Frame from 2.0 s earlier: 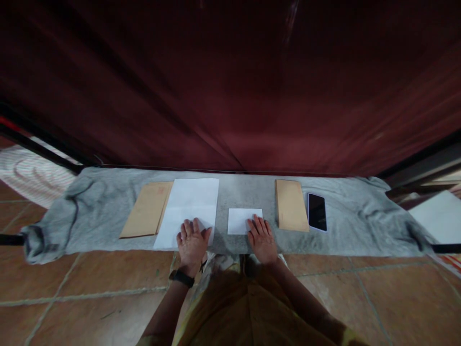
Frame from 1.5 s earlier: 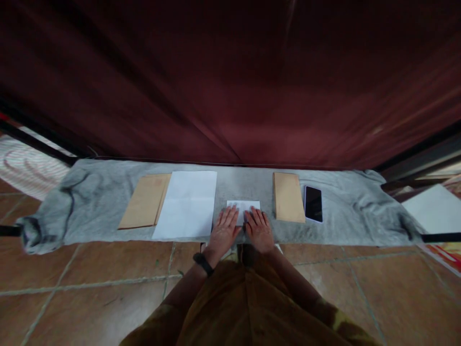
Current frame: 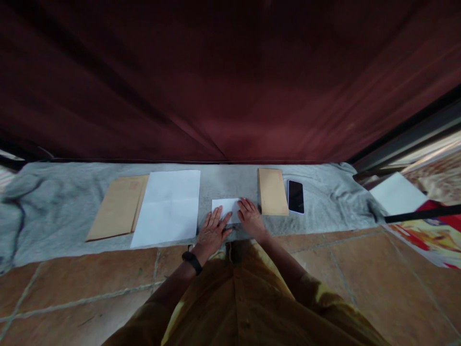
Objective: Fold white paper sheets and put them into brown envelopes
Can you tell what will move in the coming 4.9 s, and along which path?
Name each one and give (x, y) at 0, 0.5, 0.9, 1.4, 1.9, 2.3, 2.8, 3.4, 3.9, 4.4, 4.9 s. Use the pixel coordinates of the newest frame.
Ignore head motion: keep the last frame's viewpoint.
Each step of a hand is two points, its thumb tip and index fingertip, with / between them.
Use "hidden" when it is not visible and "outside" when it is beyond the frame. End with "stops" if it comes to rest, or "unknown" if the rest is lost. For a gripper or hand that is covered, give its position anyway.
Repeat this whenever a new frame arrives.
folded white paper: (228, 210) (231, 210) (233, 202) (232, 204) stops
brown envelope: (117, 208) (117, 208) (117, 208) (117, 208) (117, 208) (117, 208) (117, 208) (117, 208) (117, 208) (97, 210) hidden
left hand: (230, 230)/(231, 214) (230, 229)/(230, 213) (236, 216)/(236, 203) (220, 209)/(219, 206) (222, 220)/(224, 211) (230, 234)/(230, 219) (225, 237)/(220, 220) (219, 236)/(220, 222) (146, 215)/(133, 209) (101, 222)/(82, 225) unknown
right hand: (239, 212)/(236, 203) (243, 202)/(240, 201) (246, 194)/(241, 195) (245, 209)/(246, 208) (247, 208)/(244, 204) (237, 216)/(236, 207) (240, 232)/(240, 217) (222, 216)/(218, 207) (218, 219)/(217, 207) (217, 220)/(217, 207) (220, 217)/(217, 207)

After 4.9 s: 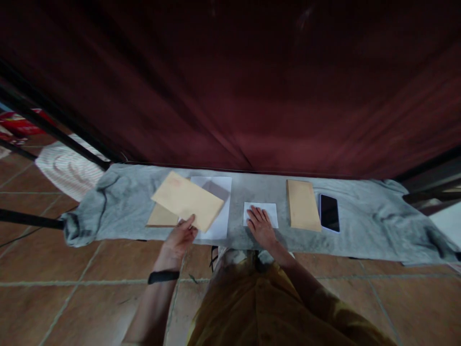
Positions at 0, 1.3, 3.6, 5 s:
brown envelope: hidden (222, 218) (244, 240) (222, 229)
right hand: (249, 222)/(247, 212) (248, 221)/(242, 220) unknown

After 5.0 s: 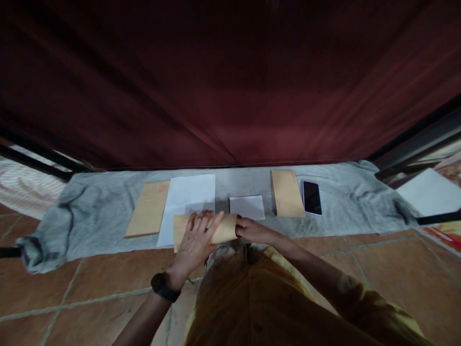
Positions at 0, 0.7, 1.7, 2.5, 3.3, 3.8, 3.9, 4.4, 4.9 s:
folded white paper: (247, 208) (247, 208) (247, 208) (247, 207) (247, 214) (247, 223) (246, 224) (244, 224) (238, 220)
brown envelope: (205, 231) (187, 215) (184, 220) stops
left hand: (212, 238)/(221, 213) (189, 230)/(193, 199) (202, 223)/(201, 200) (242, 229)/(241, 217) (235, 214)/(233, 207) (234, 220)/(233, 217) (234, 221)/(235, 219) (230, 221)/(228, 219) (227, 223)/(225, 220)
right hand: (228, 229)/(223, 226) (243, 224)/(237, 216) (243, 222)/(238, 215) (261, 211)/(261, 199) (260, 218)/(257, 212) (260, 220)/(254, 220) (260, 221)/(254, 221) (262, 224)/(258, 220) (252, 229)/(251, 219)

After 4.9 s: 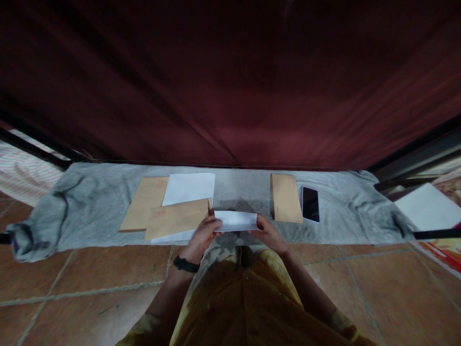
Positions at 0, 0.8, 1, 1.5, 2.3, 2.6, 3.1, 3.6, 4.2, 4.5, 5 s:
brown envelope: (179, 219) (179, 219) (180, 218) (183, 216) (188, 221) (192, 220) (199, 221) (203, 221) (206, 220) (206, 219) (225, 197)
left hand: (224, 224)/(222, 221) (215, 217)/(212, 208) (200, 231)/(198, 200) (193, 230)/(196, 198) (200, 235)/(200, 199) (204, 235)/(207, 201) (209, 236)/(213, 204) (213, 236)/(217, 206) (214, 235)/(220, 205) (215, 235)/(222, 205) (223, 222)/(214, 206)
right hand: (249, 232)/(249, 222) (251, 224)/(250, 224) (251, 223)/(251, 223) (252, 223)/(251, 224) (245, 221)/(242, 221) (240, 227)/(233, 218) (236, 220)/(235, 226) (232, 223)/(227, 223) (232, 226)/(230, 224) (232, 225)/(230, 227) (242, 213)/(239, 214)

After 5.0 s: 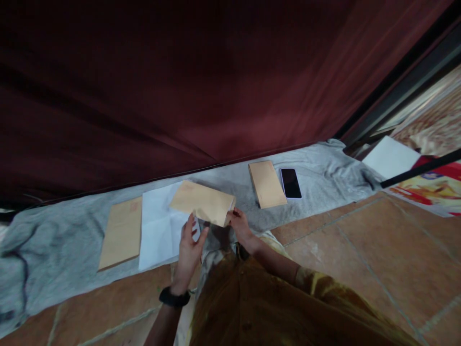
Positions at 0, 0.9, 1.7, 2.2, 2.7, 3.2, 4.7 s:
brown envelope: (203, 203) (213, 195) (220, 196) stops
left hand: (207, 228)/(195, 214) (222, 221)/(218, 218) (218, 221)/(213, 210) (218, 221)/(219, 211) (212, 224)/(219, 214) (214, 225)/(220, 215) (233, 232)/(232, 218)
right hand: (225, 213)/(224, 214) (233, 207)/(235, 211) (238, 216)/(238, 212) (234, 216)/(229, 209) (233, 215)/(230, 211) stops

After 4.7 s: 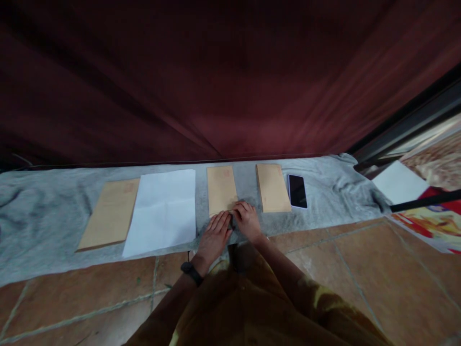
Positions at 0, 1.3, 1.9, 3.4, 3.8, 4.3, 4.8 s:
left hand: (231, 232)/(231, 217) (226, 230)/(226, 216) (227, 230)/(226, 216) (226, 231)/(219, 216) (223, 232)/(221, 217) (225, 231)/(221, 216) (222, 222)/(222, 210)
right hand: (235, 212)/(233, 212) (230, 228)/(227, 215) (234, 226)/(233, 214) (233, 226)/(231, 213) (219, 222)/(214, 213) (226, 212)/(225, 200) (229, 211)/(228, 198)

